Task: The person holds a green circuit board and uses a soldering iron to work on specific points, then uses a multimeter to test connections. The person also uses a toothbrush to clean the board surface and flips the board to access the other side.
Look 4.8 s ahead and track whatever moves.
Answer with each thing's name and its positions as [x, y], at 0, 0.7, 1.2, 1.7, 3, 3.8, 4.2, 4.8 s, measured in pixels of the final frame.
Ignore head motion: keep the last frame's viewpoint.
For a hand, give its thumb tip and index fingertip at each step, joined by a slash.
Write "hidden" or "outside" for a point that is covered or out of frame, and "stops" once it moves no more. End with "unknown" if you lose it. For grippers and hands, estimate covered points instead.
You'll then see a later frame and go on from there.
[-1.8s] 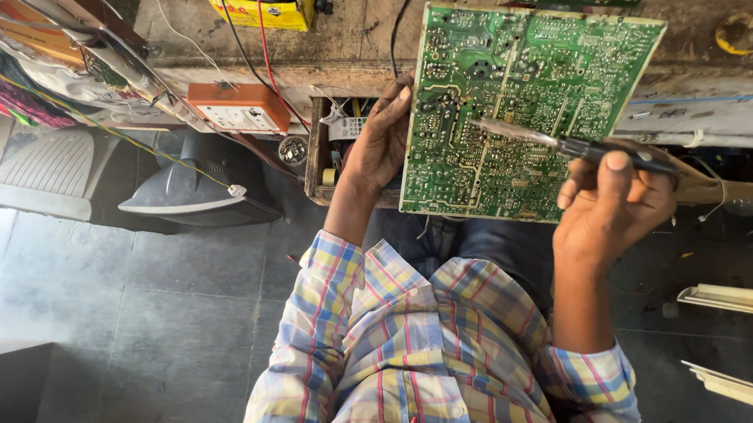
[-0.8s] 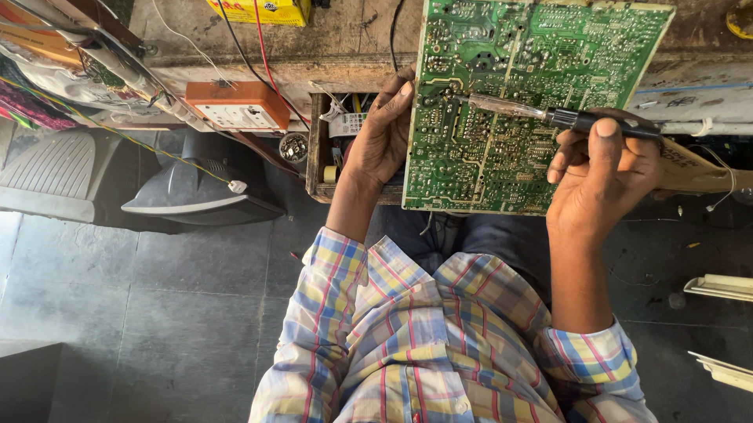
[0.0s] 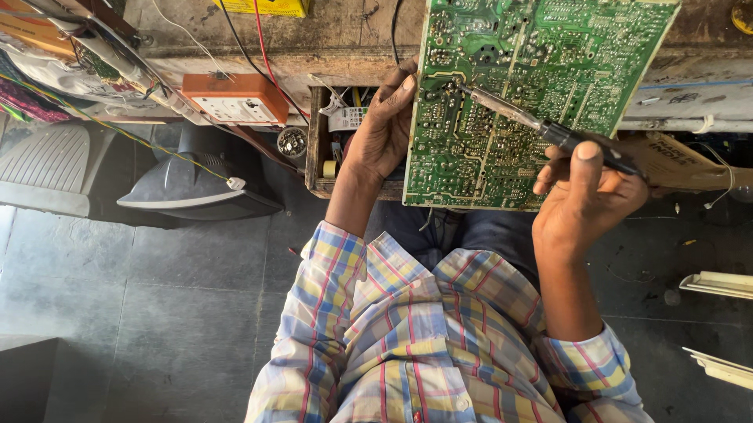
large green circuit board: [526, 100] [524, 100] [524, 100] [523, 99] [520, 99] [517, 99] [517, 100] [508, 101]
soldering iron with black handle: [551, 132] [539, 147] [540, 147] [540, 148] [531, 154] [535, 148] [529, 150] [500, 163]
right hand: [588, 144]/[580, 148] [568, 167]/[569, 158] [568, 168]/[570, 155] [569, 168]/[570, 154] [546, 181]/[558, 162] [556, 172]/[564, 156] [543, 174]/[558, 155] [506, 188]/[521, 169]

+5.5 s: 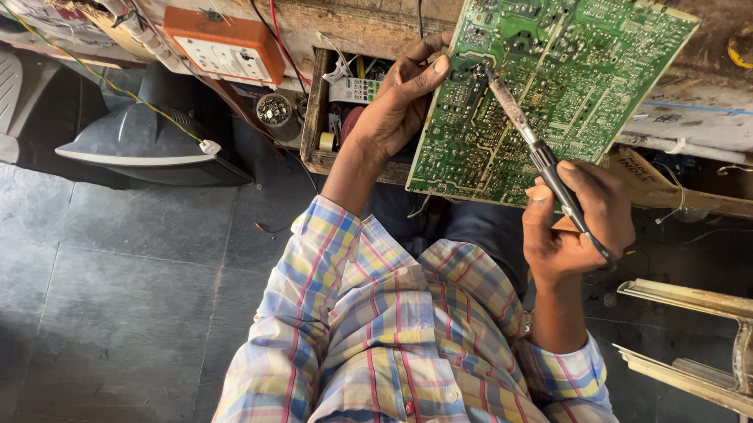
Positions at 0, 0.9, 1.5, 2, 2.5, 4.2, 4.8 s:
large green circuit board: [541, 96] [542, 95] [542, 98] [536, 99] [528, 102] [523, 98] [473, 81]
soldering iron with black handle: [541, 155] [619, 156] [746, 154] [734, 130] outside hidden hidden
left hand: [442, 67]/[456, 39] [438, 61]/[455, 36] [437, 62]/[453, 42] [430, 65]/[440, 40] [419, 75]/[439, 61] [436, 91]/[449, 79] [391, 64]/[410, 59]
right hand: [545, 184]/[569, 163] [632, 190]/[656, 169] outside/[742, 211] outside/[722, 240] outside outside [611, 196]/[620, 189]

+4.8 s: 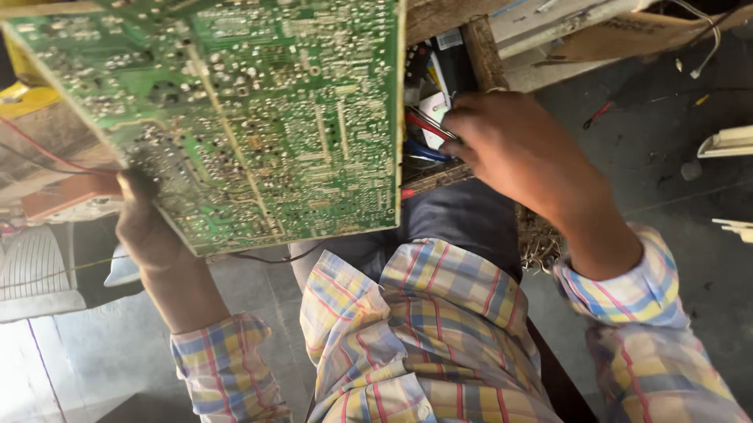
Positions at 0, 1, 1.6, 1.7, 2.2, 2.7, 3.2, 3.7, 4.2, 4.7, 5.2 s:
large green circuit board: [247, 118] [368, 53] [375, 47] [375, 40] [379, 38] [383, 39] [383, 39] [385, 45] [387, 46] [390, 41] [387, 47]
red toothbrush: [433, 127] [401, 93] [267, 145] [272, 91] [282, 104] [279, 123] [292, 148] [367, 72] [368, 81] [291, 200] [329, 166]
left hand: [124, 179]/[156, 150] [178, 162]/[210, 128] [186, 157]/[211, 116] [193, 154]/[210, 117] [195, 148]/[213, 115] [197, 156]/[217, 115] [196, 151]/[214, 112] [189, 150]/[219, 119] [197, 146]/[223, 118] [200, 143]/[228, 116] [200, 144]/[222, 114]
right hand: [457, 150]/[463, 138] [431, 103]/[450, 91] [266, 115]/[303, 116] [271, 94]/[316, 100] [285, 106]/[330, 114] [286, 119]/[327, 129] [302, 132]/[347, 136] [387, 97]/[417, 95] [382, 111]/[412, 95] [307, 182]/[319, 185] [344, 156]/[365, 159]

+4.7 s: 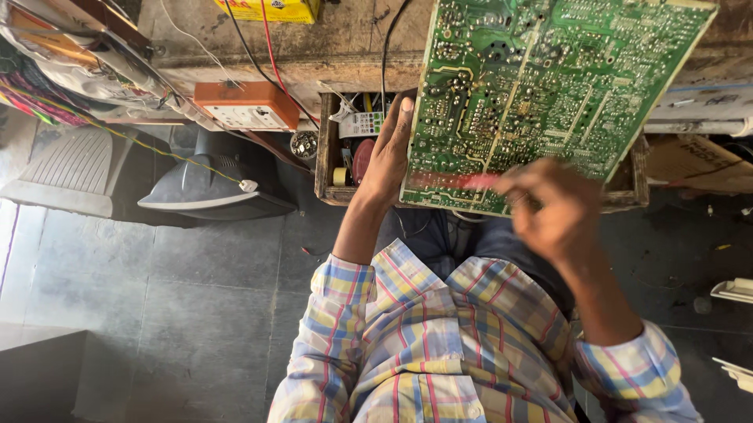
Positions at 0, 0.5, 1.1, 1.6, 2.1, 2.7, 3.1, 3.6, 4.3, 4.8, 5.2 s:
red toothbrush: [476, 181] [521, 165] [561, 176] [627, 150] [630, 153] [538, 183] [557, 170] [633, 157] [632, 187] stops
left hand: [401, 106]/[404, 98] [399, 107]/[402, 94] [397, 110]/[403, 95] [399, 108]/[411, 94] [398, 109]/[406, 95] [401, 110]/[409, 98] [399, 111]/[412, 95] [383, 104]/[393, 80] [334, 164]/[331, 145] [369, 175]/[361, 154] [331, 172]/[336, 168]
right hand: [519, 169]/[523, 176] [551, 162]/[564, 171] [590, 183]/[596, 186] [648, 168]/[658, 181] [647, 168]/[654, 182] [570, 185]/[571, 190] [592, 183]/[594, 187] [649, 177]/[657, 178] [656, 199]/[655, 191] [510, 271]/[504, 262] [398, 317]/[386, 302]

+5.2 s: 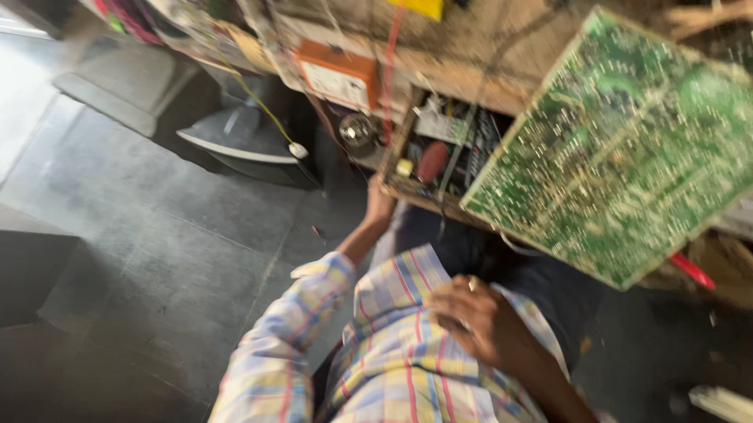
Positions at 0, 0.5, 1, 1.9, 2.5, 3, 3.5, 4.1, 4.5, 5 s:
red multimeter probe with lead: hidden [437, 293] [586, 318] [515, 329] [606, 305] [635, 256] [631, 246] [625, 246] [624, 246] [618, 243]
black multimeter probe with lead: hidden [431, 286] [593, 307] [501, 304] [489, 205] [511, 220] [516, 214] stops
left hand: [396, 170]/[402, 168] [406, 232]/[420, 252] [367, 231]/[386, 254] [505, 323]/[530, 300] [520, 211]/[527, 200] [552, 211]/[562, 191] [554, 205]/[567, 186] stops
right hand: [433, 323]/[427, 304] [420, 293]/[421, 280] [569, 319]/[571, 326] [528, 376]/[536, 348] [587, 298]/[616, 291] [613, 235]/[633, 225] [615, 222]/[629, 213] [609, 217]/[621, 206] [608, 215]/[618, 204] [604, 216]/[612, 204]

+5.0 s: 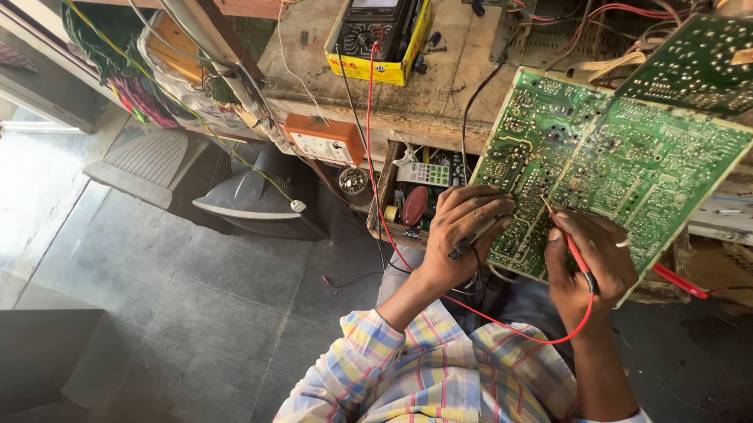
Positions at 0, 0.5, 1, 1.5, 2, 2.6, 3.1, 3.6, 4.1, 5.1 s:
red multimeter probe with lead: [574, 249] [572, 250] [569, 253] [554, 255] [581, 253] [567, 254] [570, 253] [574, 254] [574, 255] [581, 249]
right hand: [558, 225]/[560, 214] [556, 224]/[556, 215] [545, 226]/[548, 216] [531, 228]/[532, 214] [563, 231]/[570, 220] [547, 229]/[554, 212] [552, 227]/[557, 215] stops

